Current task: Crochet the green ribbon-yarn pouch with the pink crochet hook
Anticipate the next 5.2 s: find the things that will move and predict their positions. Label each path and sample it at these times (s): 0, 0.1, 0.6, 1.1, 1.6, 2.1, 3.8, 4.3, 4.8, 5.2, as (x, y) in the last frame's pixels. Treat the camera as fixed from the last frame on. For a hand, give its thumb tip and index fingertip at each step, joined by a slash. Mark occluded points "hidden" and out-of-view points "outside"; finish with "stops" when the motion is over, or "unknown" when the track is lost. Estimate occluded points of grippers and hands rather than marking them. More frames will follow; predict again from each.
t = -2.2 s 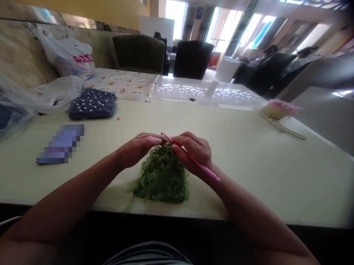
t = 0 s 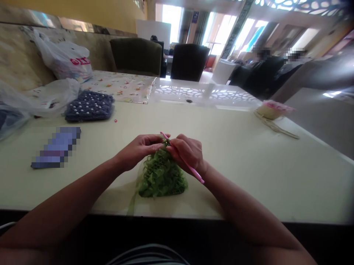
green ribbon-yarn pouch: (162, 174) (160, 173) (155, 176) (142, 174) (158, 188) (146, 161) (159, 156) (160, 157) (150, 152) (159, 171)
pink crochet hook: (182, 158) (183, 157) (170, 163) (186, 160) (178, 164) (163, 132) (156, 134) (158, 135) (153, 125) (172, 166)
left hand: (166, 147)/(172, 144) (166, 145)/(171, 136) (164, 142)/(164, 126) (154, 144)/(166, 126) (167, 154)/(172, 145) (150, 123)/(150, 133) (144, 127)/(145, 134) (145, 127)/(146, 134) (137, 119)/(139, 128) (159, 144)/(160, 150)
right hand: (168, 148)/(170, 150) (169, 146)/(171, 149) (165, 145)/(167, 150) (169, 150)/(171, 155) (162, 153)/(168, 154) (160, 151)/(165, 149) unknown

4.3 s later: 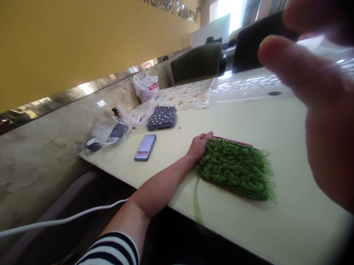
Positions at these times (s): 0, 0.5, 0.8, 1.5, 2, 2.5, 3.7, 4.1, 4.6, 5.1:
green ribbon-yarn pouch: (235, 169) (224, 160) (247, 188) (259, 189) (270, 203) (253, 189) (250, 166) (251, 173) (250, 176) (245, 193)
pink crochet hook: (231, 141) (228, 130) (271, 186) (294, 189) (315, 185) (327, 178) (293, 197) (292, 197) (276, 192) (301, 193)
left hand: (214, 132)/(214, 139) (209, 124)/(208, 133) (250, 153)/(244, 161) (257, 164)/(254, 165) (257, 160)/(262, 150) (248, 165)/(257, 137) (247, 153)/(255, 143) (253, 153)/(253, 147) (255, 155)/(241, 127) (249, 158)/(250, 132)

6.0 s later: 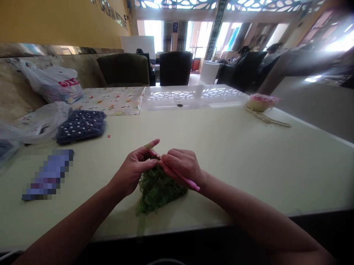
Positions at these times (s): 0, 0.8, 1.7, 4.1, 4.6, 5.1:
green ribbon-yarn pouch: (158, 187) (144, 189) (172, 195) (155, 163) (147, 158) (152, 198)
pink crochet hook: (178, 174) (186, 163) (178, 164) (139, 131) (129, 127) (164, 163)
left hand: (161, 160)/(159, 141) (147, 161)/(158, 148) (163, 168)/(165, 166) (132, 137)/(135, 143) (127, 135)/(131, 143) (147, 158)/(147, 168)
right hand: (161, 161)/(166, 167) (170, 159)/(171, 167) (161, 161)/(165, 165) (166, 148)/(167, 145) (152, 146)/(157, 134) (151, 173)/(153, 163)

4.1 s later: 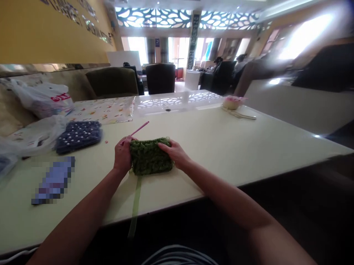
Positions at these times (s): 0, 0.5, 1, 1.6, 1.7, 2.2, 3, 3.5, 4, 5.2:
green ribbon-yarn pouch: (151, 156) (144, 152) (152, 174) (154, 175) (154, 175) (144, 173) (138, 171) (139, 161) (142, 152) (146, 172)
pink crochet hook: (136, 132) (128, 128) (158, 149) (161, 155) (163, 156) (169, 147) (167, 150) (167, 154) (158, 165) (163, 160)
left hand: (131, 137)/(134, 142) (127, 134)/(130, 141) (145, 147)/(146, 157) (152, 156)/(155, 142) (151, 155)/(155, 144) (144, 150)/(149, 138) (141, 156)/(148, 139) (142, 152)/(146, 149) (146, 149)/(146, 149) (150, 151)/(154, 140)
right hand: (159, 142)/(160, 142) (147, 142)/(151, 132) (150, 154)/(150, 152) (150, 155)/(147, 147) (152, 153)/(147, 147) (157, 142)/(149, 145) (154, 147)/(148, 150) (152, 151)/(150, 155) (148, 151)/(151, 155) (150, 155)/(157, 157)

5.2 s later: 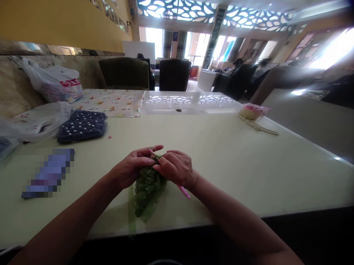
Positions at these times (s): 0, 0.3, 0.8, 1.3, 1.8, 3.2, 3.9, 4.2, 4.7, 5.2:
green ribbon-yarn pouch: (149, 185) (140, 175) (145, 177) (141, 178) (140, 178) (150, 166) (159, 171) (156, 178) (140, 178) (126, 170)
pink crochet hook: (170, 174) (178, 167) (179, 164) (181, 161) (182, 161) (179, 152) (183, 146) (180, 151) (192, 140) (183, 142)
left hand: (156, 162)/(162, 147) (148, 158)/(155, 143) (155, 158)/(159, 144) (146, 164)/(160, 148) (146, 165)/(160, 152) (154, 161)/(156, 162) (141, 147)/(144, 143) (160, 157)/(157, 151) (150, 163)/(145, 165) (138, 157)/(135, 156)
right hand: (156, 165)/(163, 169) (163, 159)/(168, 168) (160, 158)/(165, 164) (163, 156)/(168, 165) (165, 157)/(170, 166) (166, 145)/(166, 141) (171, 139)/(171, 145) (168, 145)/(166, 150) (180, 134)/(180, 133) (229, 115)/(223, 118)

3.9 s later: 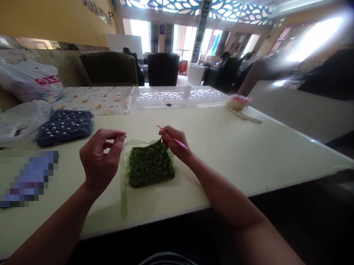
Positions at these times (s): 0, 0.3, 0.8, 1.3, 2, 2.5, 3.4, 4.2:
green ribbon-yarn pouch: (150, 164) (147, 171) (131, 173) (116, 167) (128, 173) (136, 171) (138, 162) (146, 167)
pink crochet hook: (173, 138) (170, 142) (181, 132) (173, 134) (160, 138) (155, 144) (144, 176) (162, 131)
left hand: (129, 141)/(131, 137) (150, 151)/(147, 145) (140, 158)/(135, 160) (128, 153)/(126, 152) (140, 150)/(140, 151) (145, 149)/(145, 150) (138, 148)/(134, 154) (141, 143)/(136, 150)
right hand: (160, 132)/(161, 138) (157, 137)/(156, 143) (170, 126)/(169, 126) (216, 105)/(211, 109) (152, 141)/(158, 149) (146, 155)/(142, 151) (146, 173)/(145, 173) (150, 137)/(157, 146)

